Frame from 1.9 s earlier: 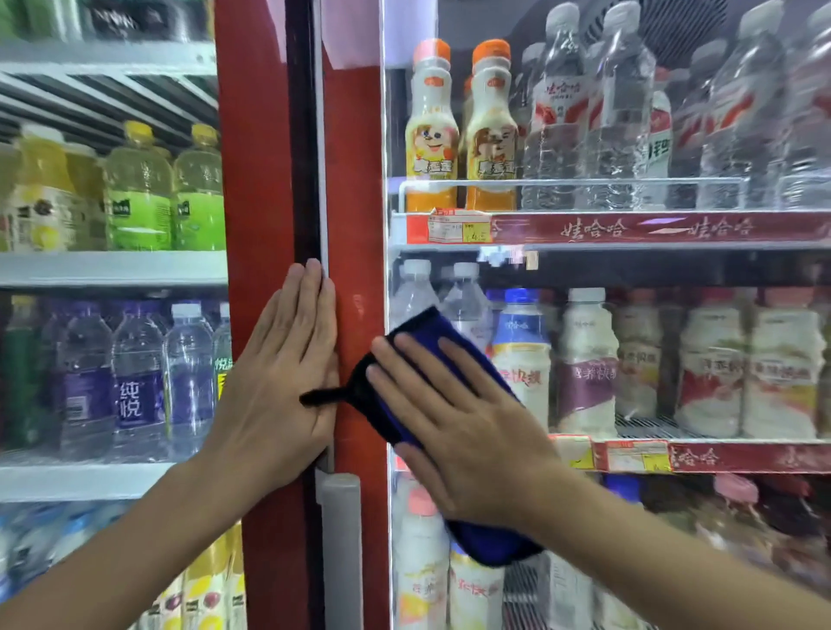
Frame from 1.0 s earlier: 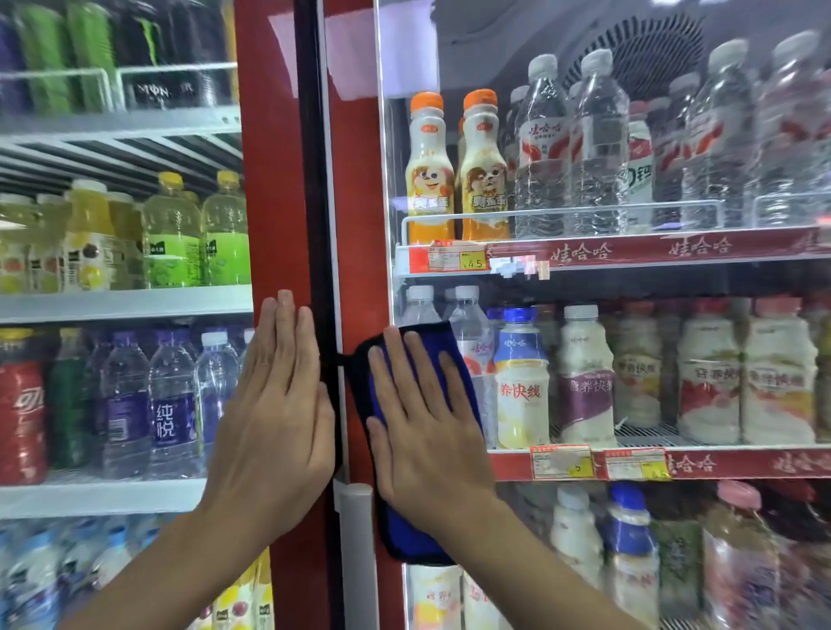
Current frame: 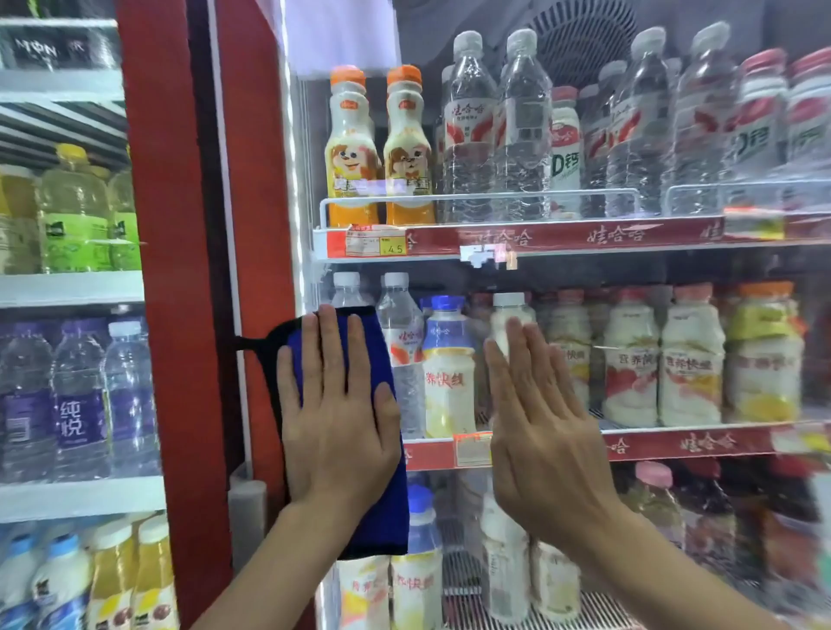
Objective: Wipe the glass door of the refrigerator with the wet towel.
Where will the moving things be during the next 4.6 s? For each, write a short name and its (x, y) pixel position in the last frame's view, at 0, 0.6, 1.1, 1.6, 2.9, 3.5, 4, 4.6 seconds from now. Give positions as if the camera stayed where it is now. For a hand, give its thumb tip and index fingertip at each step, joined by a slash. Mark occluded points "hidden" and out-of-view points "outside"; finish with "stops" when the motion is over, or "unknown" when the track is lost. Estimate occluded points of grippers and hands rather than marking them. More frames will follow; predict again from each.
blue towel with black trim: (343, 426) (527, 414) (497, 386) (677, 433) (700, 388) (813, 386) (812, 315) outside
left hand: (374, 378)/(343, 317) (570, 375)/(563, 303) (535, 339)/(531, 268) (716, 401)/(724, 330) (718, 343)/(699, 276) (821, 342)/(812, 276) outside outside
right hand: (508, 417)/(506, 337) (653, 446)/(673, 373) (682, 453)/(694, 380) (773, 461)/(772, 396) outside outside outside outside

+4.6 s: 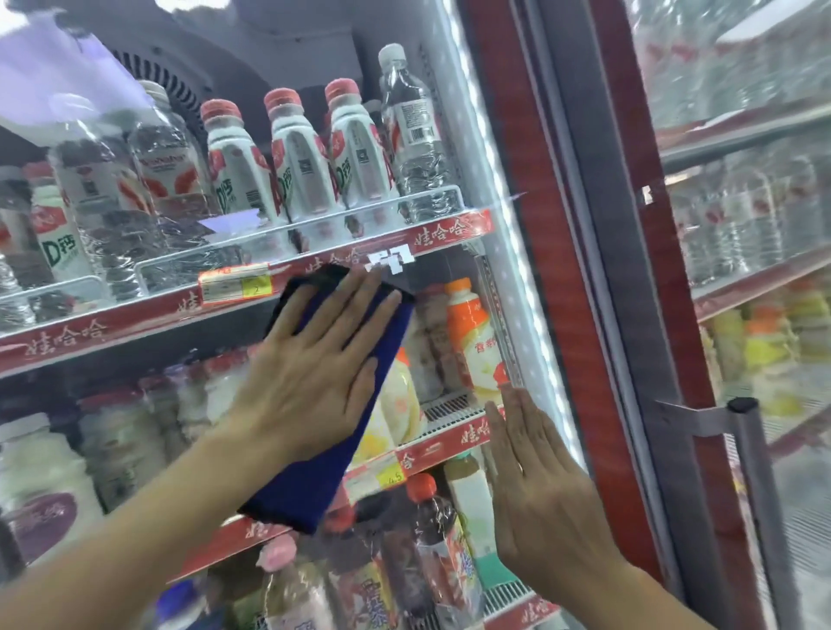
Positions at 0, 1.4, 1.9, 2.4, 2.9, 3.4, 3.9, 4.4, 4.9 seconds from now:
blue towel with black trim: (325, 395) (471, 330) (517, 436) (534, 445) (548, 452) (535, 458) (322, 559) (396, 489) (230, 574)
left hand: (370, 351)/(384, 284) (533, 314)/(562, 257) (571, 419)/(606, 369) (587, 426)/(611, 367) (563, 410)/(544, 348) (454, 501)/(452, 405) outside/(151, 551) outside/(73, 585) outside
right hand: (507, 481)/(499, 406) (616, 508)/(586, 436) (647, 549)/(613, 481) (664, 526)/(618, 493) (636, 486)/(610, 427) (495, 414)/(515, 356) (276, 515)/(293, 439) (354, 437)/(375, 370) (180, 527)/(202, 447)

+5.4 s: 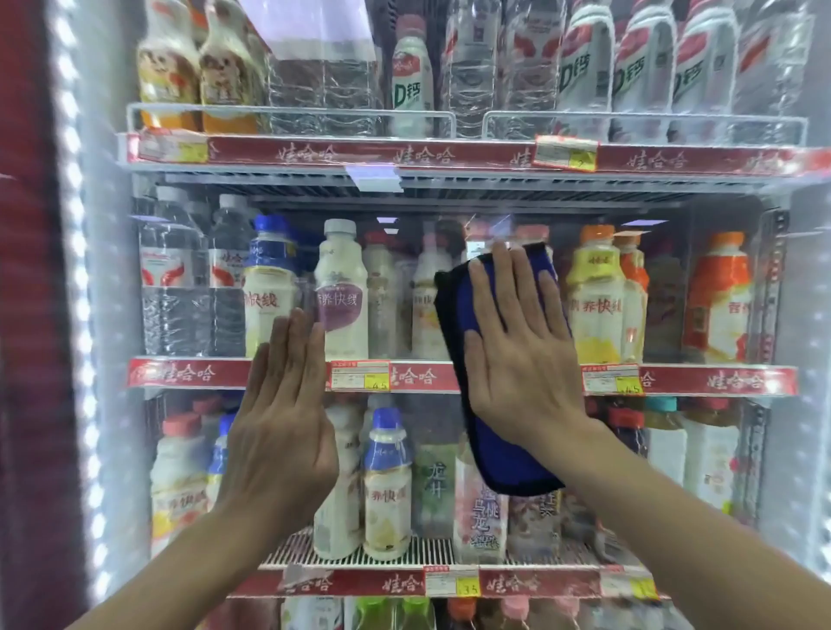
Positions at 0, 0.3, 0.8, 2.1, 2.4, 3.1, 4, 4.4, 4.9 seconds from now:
blue towel with black trim: (506, 369) (508, 341) (373, 438) (310, 362) (285, 305) (216, 378) (179, 475) (169, 408) (179, 536)
left hand: (311, 410)/(309, 317) (295, 409)/(290, 323) (272, 410)/(254, 342) (204, 486)/(187, 407) (194, 503)/(169, 425) (185, 549)/(153, 471) (170, 606)/(160, 538) (166, 616)/(157, 543) outside/(145, 587)
right hand: (474, 323)/(487, 255) (462, 302)/(478, 232) (325, 414)/(329, 345) (263, 347)/(235, 281) (224, 293)/(202, 226) (165, 368)/(129, 301) (122, 487)/(67, 435) (96, 415)/(51, 356) (116, 541)/(74, 485)

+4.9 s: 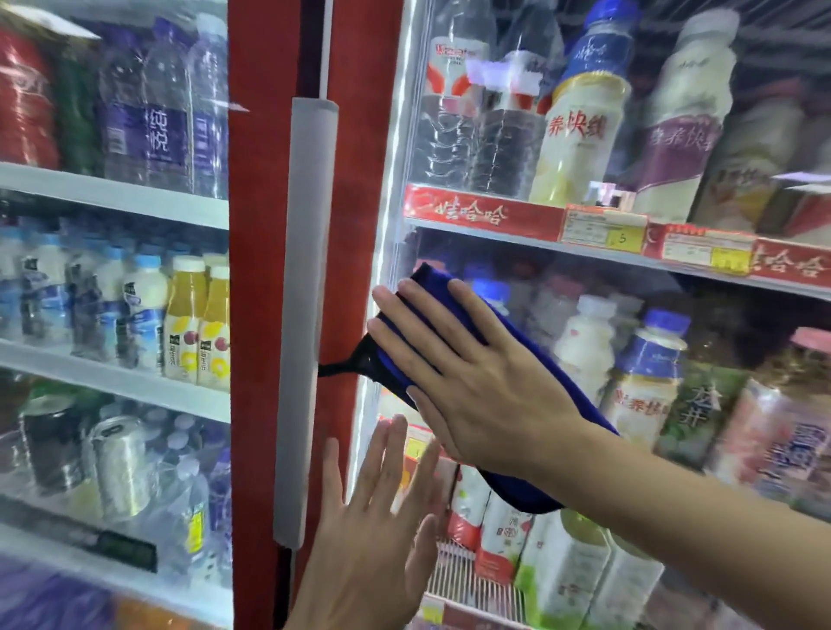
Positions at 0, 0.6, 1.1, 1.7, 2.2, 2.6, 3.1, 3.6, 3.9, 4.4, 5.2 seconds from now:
blue towel with black trim: (488, 387) (470, 373) (452, 462) (454, 404) (486, 390) (643, 392) (774, 465) (765, 407) outside outside outside
left hand: (431, 506)/(426, 431) (409, 513)/(376, 435) (403, 518)/(373, 438) (465, 404)/(438, 327) (525, 357)/(508, 282) (688, 371)/(715, 293) (822, 445)/outside (812, 387)/outside outside outside outside
right hand: (410, 376)/(384, 305) (410, 330)/(401, 257) (391, 421)/(372, 361) (458, 360)/(463, 263) (679, 494)/(714, 408) (814, 549)/outside outside outside outside outside outside

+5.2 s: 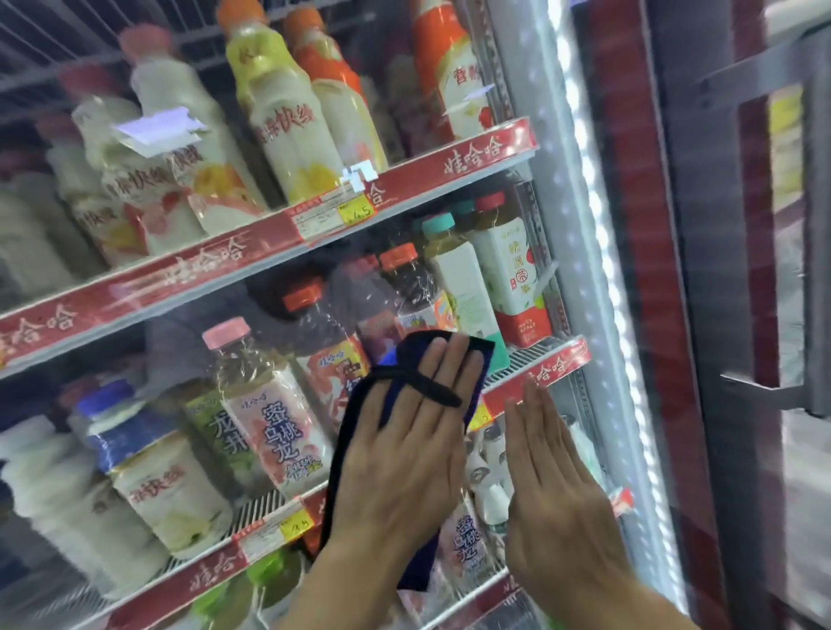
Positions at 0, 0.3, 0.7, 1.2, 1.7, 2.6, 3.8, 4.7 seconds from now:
blue towel with black trim: (400, 455) (254, 372) (398, 387) (398, 269) (470, 364) (555, 306) (602, 394) (570, 319)
left hand: (448, 415)/(459, 341) (322, 315)/(303, 218) (465, 346)/(466, 265) (475, 229)/(488, 141) (547, 358)/(590, 293) (625, 299)/(668, 230) (654, 396)/(694, 346) (654, 297)/(683, 230)
right hand: (535, 483)/(526, 396) (545, 487)/(541, 400) (560, 477)/(562, 387) (600, 489)/(584, 398) (610, 484)/(594, 399) (660, 491)/(661, 398) (695, 421)/(678, 401) (668, 436)/(665, 396)

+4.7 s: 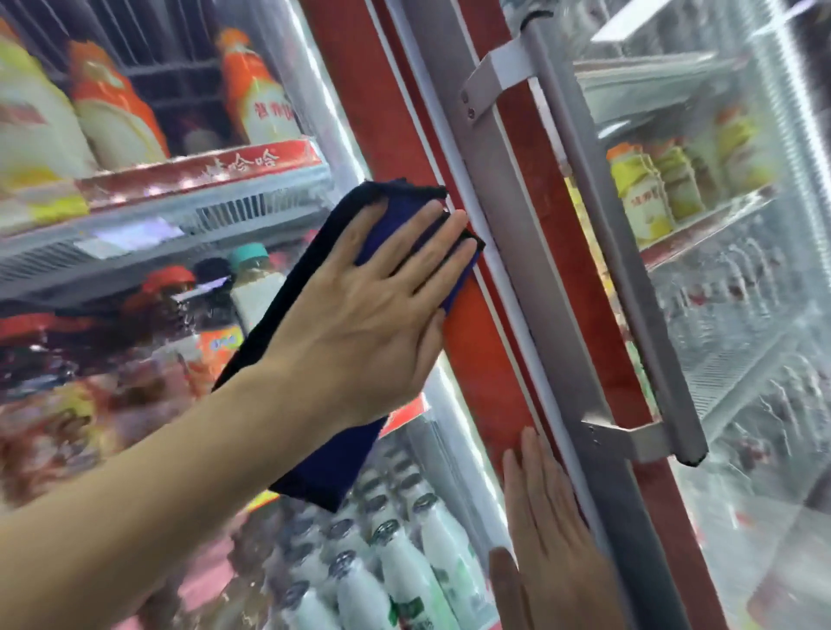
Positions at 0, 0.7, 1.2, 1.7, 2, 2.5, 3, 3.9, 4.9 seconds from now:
blue towel with black trim: (345, 338) (386, 423) (391, 451) (416, 405) (340, 515) outside (340, 480) outside outside
left hand: (440, 304)/(463, 227) (404, 362)/(390, 268) (326, 370)/(336, 239) (45, 386)/outside outside outside outside unknown
right hand: (495, 502)/(511, 448) (479, 430)/(477, 342) (339, 398)/(358, 308) (327, 374)/(326, 275) (232, 528)/(213, 397) outside (249, 441)/(252, 343) outside unknown

